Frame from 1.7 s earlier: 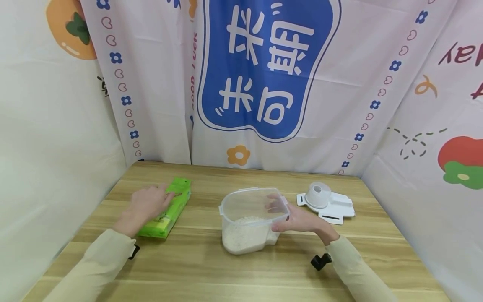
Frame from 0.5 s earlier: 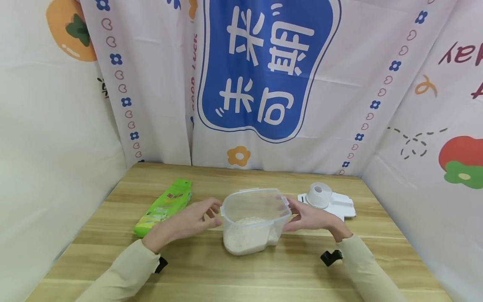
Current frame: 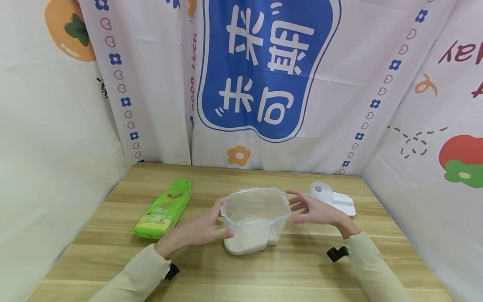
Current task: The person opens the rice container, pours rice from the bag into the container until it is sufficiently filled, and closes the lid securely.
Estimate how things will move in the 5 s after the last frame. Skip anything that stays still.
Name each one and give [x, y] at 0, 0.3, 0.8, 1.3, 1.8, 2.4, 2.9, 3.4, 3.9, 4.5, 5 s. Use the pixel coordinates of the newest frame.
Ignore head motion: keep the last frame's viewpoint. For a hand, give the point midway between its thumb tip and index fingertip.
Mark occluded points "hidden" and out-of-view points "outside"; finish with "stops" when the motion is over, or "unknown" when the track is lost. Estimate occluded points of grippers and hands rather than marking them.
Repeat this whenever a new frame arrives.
white lid with clear measuring cup: [329, 200] [329, 200] [329, 200] [329, 200] [329, 200] [325, 201] [324, 201] [323, 201] [322, 200] [323, 193] [318, 186]
right hand: [282, 204] [288, 198] [301, 190] [314, 184] [318, 185] [317, 190] [314, 191] [309, 190] [310, 187] [313, 180] [312, 171]

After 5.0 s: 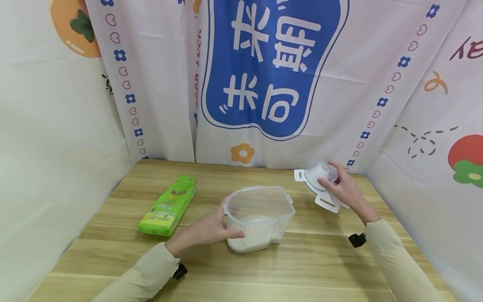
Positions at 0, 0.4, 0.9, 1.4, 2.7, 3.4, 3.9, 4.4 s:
white lid with clear measuring cup: [323, 185] [318, 177] [310, 174] [300, 175] [267, 192] [260, 197] stops
right hand: [317, 170] [313, 164] [306, 162] [297, 162] [257, 181] [247, 186] stops

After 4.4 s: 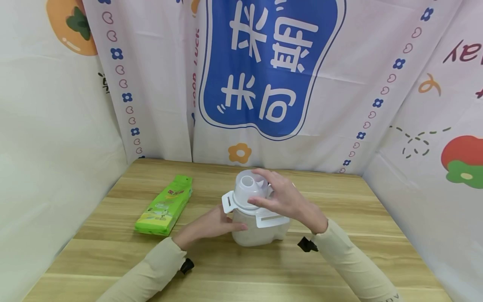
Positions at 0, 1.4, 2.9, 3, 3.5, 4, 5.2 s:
left hand: [241, 211] [224, 199] [238, 201] [237, 200] [240, 207] [243, 205] [241, 203]
right hand: [244, 187] [254, 188] [282, 199] [281, 200] stops

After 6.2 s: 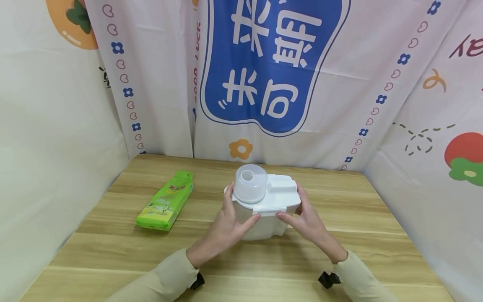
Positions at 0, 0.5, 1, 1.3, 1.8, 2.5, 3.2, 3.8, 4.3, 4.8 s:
white lid with clear measuring cup: [263, 190] [264, 191] [264, 190] [264, 190] [262, 191] [259, 185] [256, 184] stops
left hand: [241, 198] [241, 198] [240, 198] [240, 198] [236, 193] [230, 184] [225, 180] [241, 201] [242, 204] [245, 207]
right hand: [278, 197] [284, 192] [283, 179] [282, 179] [282, 183] [278, 190] [272, 198] [273, 196] stops

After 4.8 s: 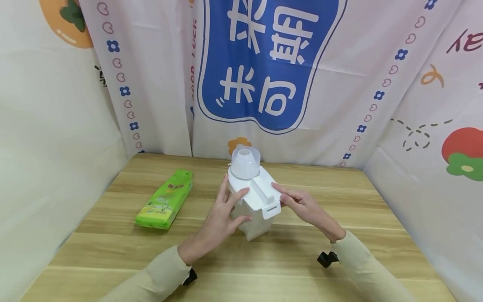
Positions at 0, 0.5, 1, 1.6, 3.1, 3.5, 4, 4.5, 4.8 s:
left hand: [243, 204] [245, 205] [250, 206] [250, 203] [248, 204] [248, 203] [247, 203] [246, 199] [252, 200]
right hand: [270, 191] [270, 193] [265, 199] [264, 200] [263, 200] [264, 201] [263, 200] [265, 190] [265, 182]

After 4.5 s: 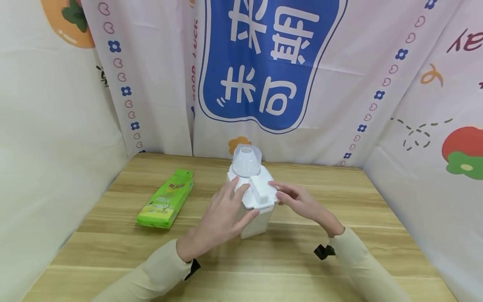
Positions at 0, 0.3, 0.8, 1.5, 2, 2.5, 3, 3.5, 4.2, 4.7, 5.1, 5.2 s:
clear plastic rice container: [253, 216] [253, 217] [253, 215] [253, 215] [251, 216] [250, 216] [247, 219] [245, 219] [243, 220] [242, 220] [241, 215] [241, 214]
left hand: [247, 198] [253, 199] [266, 206] [259, 207] [255, 207] [254, 209] [246, 213] [244, 212] [242, 211] [239, 195] [231, 188] [230, 186]
right hand: [266, 189] [267, 181] [258, 166] [250, 163] [246, 161] [250, 163] [254, 167] [258, 169] [263, 174] [263, 177] [263, 186] [263, 188]

